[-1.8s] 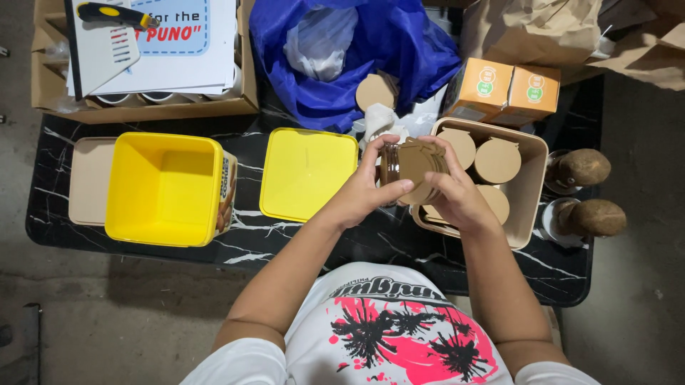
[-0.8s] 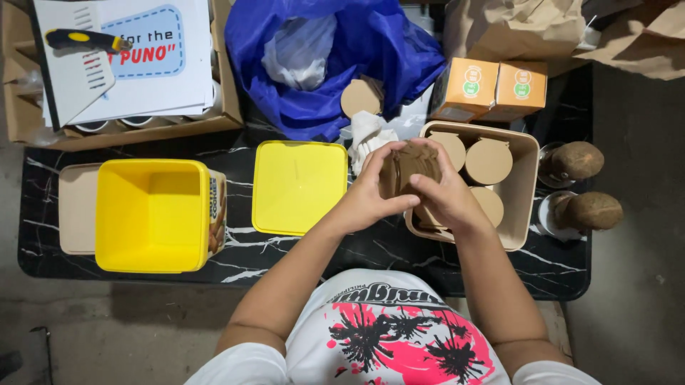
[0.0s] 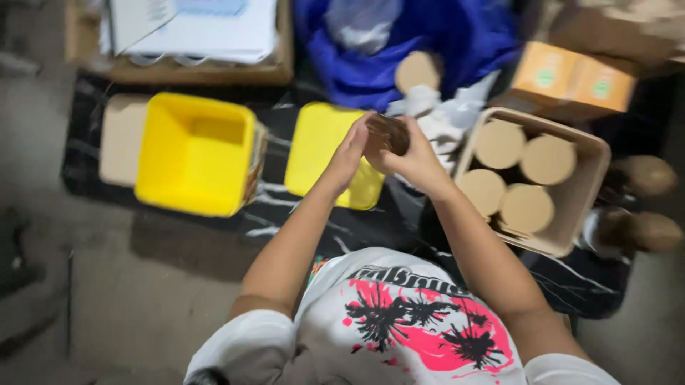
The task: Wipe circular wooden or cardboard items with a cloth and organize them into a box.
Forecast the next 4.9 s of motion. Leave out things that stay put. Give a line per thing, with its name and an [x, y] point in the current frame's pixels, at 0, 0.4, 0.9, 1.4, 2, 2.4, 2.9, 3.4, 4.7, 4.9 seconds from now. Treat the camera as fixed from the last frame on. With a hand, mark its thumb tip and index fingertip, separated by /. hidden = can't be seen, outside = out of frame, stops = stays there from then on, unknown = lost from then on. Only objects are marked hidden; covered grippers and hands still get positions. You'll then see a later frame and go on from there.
stack of brown round cutouts: [385, 139] [333, 130] [338, 130] [527, 166] [583, 192] [573, 184] [568, 187] [608, 202] [520, 163] [519, 164]
left hand: [363, 126]/[374, 115] [322, 126]/[320, 115] [329, 127]/[324, 111] [502, 163]/[515, 121] [540, 195]/[560, 174] [538, 195]/[556, 173] [540, 197]/[560, 173] [552, 241]/[602, 178] [522, 197]/[533, 142] [520, 197]/[528, 140]
right hand: [383, 155]/[389, 122] [334, 144]/[333, 117] [334, 140]/[343, 116] [521, 179]/[567, 158] [561, 204]/[623, 186] [561, 193]/[597, 173] [561, 188]/[596, 170] [599, 205]/[661, 184] [568, 197]/[573, 146] [555, 196]/[572, 144]

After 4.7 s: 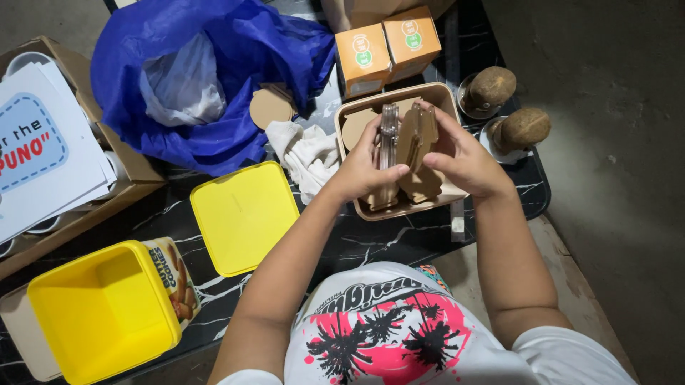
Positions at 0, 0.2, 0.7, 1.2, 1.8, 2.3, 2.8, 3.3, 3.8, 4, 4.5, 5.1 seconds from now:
stack of brown round cutouts: [390, 139] [391, 139] [391, 138] [392, 140] [393, 142] [420, 131] [374, 131] [364, 135] [361, 134] [359, 134] [360, 135] [338, 125]
second stack of brown round cutouts: [417, 137] [421, 131] [419, 130] [421, 133] [425, 136] [457, 118] [460, 113] [434, 108] [434, 113] [437, 122] stops
left hand: [405, 170]/[392, 113] [405, 169]/[388, 113] [405, 170]/[390, 113] [406, 172]/[386, 112] [409, 179]/[385, 115] [442, 167]/[411, 103] [399, 158]/[362, 110] [390, 162]/[354, 114] [386, 162]/[351, 116] [384, 161]/[347, 115] [383, 159]/[347, 115] [367, 150]/[330, 108]
right hand: [427, 159]/[417, 105] [418, 163]/[415, 104] [420, 156]/[415, 101] [413, 156]/[411, 107] [422, 151]/[419, 103] [448, 130]/[467, 95] [462, 121]/[482, 90] [435, 115]/[440, 85] [440, 114]/[434, 86] [438, 136]/[445, 85] [449, 136]/[461, 92] [440, 157]/[459, 106]

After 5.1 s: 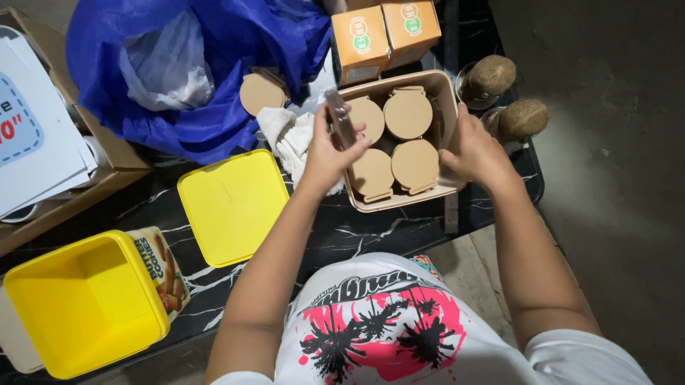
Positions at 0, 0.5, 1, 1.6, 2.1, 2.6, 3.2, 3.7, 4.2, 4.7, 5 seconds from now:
stack of brown round cutouts: [340, 120] [338, 121] [397, 137] [448, 157] [449, 168] [454, 167] [457, 176] [451, 171] [450, 170] [448, 165] [446, 163]
left hand: [370, 146]/[332, 101] [365, 143]/[334, 99] [418, 164]/[378, 107] [436, 186]/[435, 153] [435, 186]/[435, 153] [444, 181]/[446, 140] [449, 169]/[455, 161] [443, 158]/[453, 147] [438, 152]/[448, 131] [451, 181]/[449, 145] [447, 183]/[448, 149]
right hand: [442, 154]/[464, 102] [435, 125]/[456, 121] [459, 135]/[457, 102] [448, 165]/[461, 132] [444, 151]/[450, 127] [452, 145]/[456, 139] [464, 164]/[471, 159] [463, 172]/[470, 156] [458, 162]/[472, 152] [456, 157]/[469, 133] [451, 155]/[468, 122]

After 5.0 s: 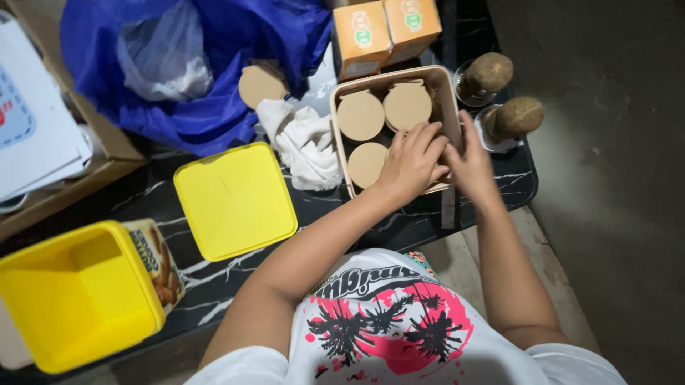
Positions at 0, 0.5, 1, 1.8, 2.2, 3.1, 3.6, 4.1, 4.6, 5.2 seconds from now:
stack of brown round cutouts: [440, 153] [438, 149] [438, 152] [466, 149] [449, 167] [442, 156] stops
left hand: [440, 173]/[442, 138] [347, 152]/[330, 129] [347, 152]/[328, 125] [416, 159]/[422, 146] [438, 162]/[439, 154] [418, 127]/[423, 111] [389, 114]/[388, 100] [387, 115]/[386, 101] [375, 118]/[374, 106] [371, 125]/[372, 113]
right hand: [445, 145]/[462, 112] [440, 149]/[450, 150] [444, 145]/[448, 141] [481, 153]/[490, 158] [448, 172]/[457, 170] [432, 122]/[447, 111] [443, 101]/[442, 98] [438, 96]/[445, 93] [440, 91]/[445, 88] [448, 93]/[464, 83]

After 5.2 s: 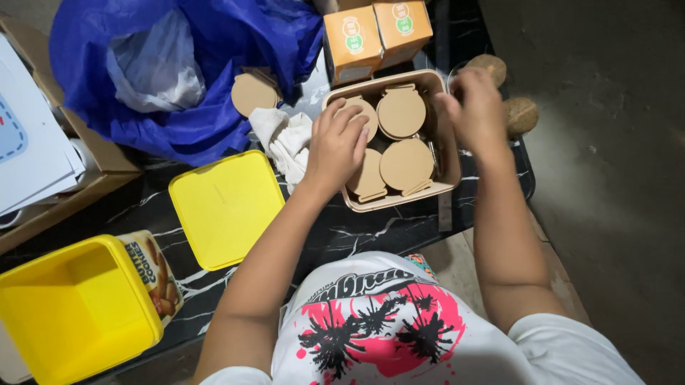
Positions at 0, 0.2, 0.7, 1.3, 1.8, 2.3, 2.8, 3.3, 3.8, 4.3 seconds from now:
yellow square lid: [228, 210] [228, 210] [228, 210] [228, 210] [214, 197] [149, 214] [235, 186] [231, 187] [217, 168] [263, 215]
white cloth: [281, 141] [281, 141] [281, 141] [281, 141] [281, 141] [285, 146] [219, 195] [260, 130] [295, 158] [261, 136]
left hand: [365, 132]/[366, 121] [349, 139]/[350, 128] [191, 206]/[178, 193] [172, 232]/[167, 226] [172, 222]/[159, 210] [185, 249]/[175, 236] [234, 205]/[204, 190] [225, 198]/[214, 178] [188, 203]/[177, 184] [183, 213]/[181, 186]
right hand: [439, 99]/[455, 88] [429, 109]/[451, 98] [412, 117]/[418, 75] [304, 192]/[298, 170] [274, 183]/[270, 175] [263, 165]/[255, 142] [242, 207]/[216, 176] [256, 155]/[258, 130] [294, 134]/[286, 130] [279, 155]/[280, 132]

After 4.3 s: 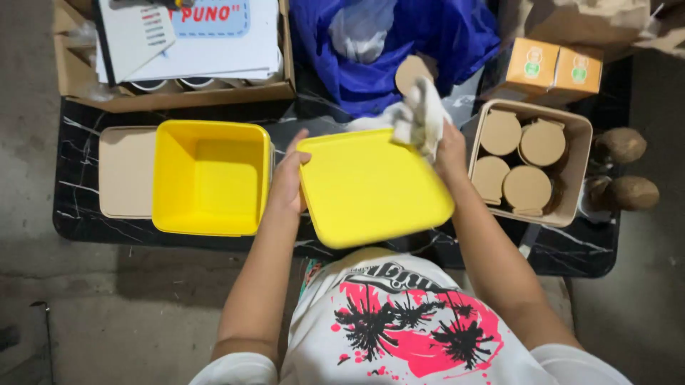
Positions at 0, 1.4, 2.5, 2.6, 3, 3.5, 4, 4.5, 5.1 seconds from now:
yellow square lid: [375, 187] [331, 120] [485, 115] [415, 120] [299, 154] [280, 152] [351, 197] stops
white cloth: [420, 118] [364, 155] [346, 194] [346, 194] [346, 194] [346, 194] [362, 183] [414, 169] [423, 157]
beige square lid: [127, 172] [127, 172] [127, 172] [127, 172] [125, 171] [142, 173] outside [324, 114] [420, 157]
left hand: [307, 154]/[311, 131] [251, 136]/[255, 113] [355, 94]/[348, 72] [250, 111]/[240, 94] [125, 213]/[100, 226] [130, 216]/[127, 221] outside [260, 138]/[254, 124] [367, 147]/[367, 136]
right hand: [412, 141]/[420, 122] [355, 182]/[354, 167] [510, 144]/[503, 133] [466, 139]/[459, 130] [384, 133]/[382, 125] [368, 137]/[366, 135] [343, 197]/[343, 167] [433, 148]/[431, 147] [380, 161]/[372, 133]

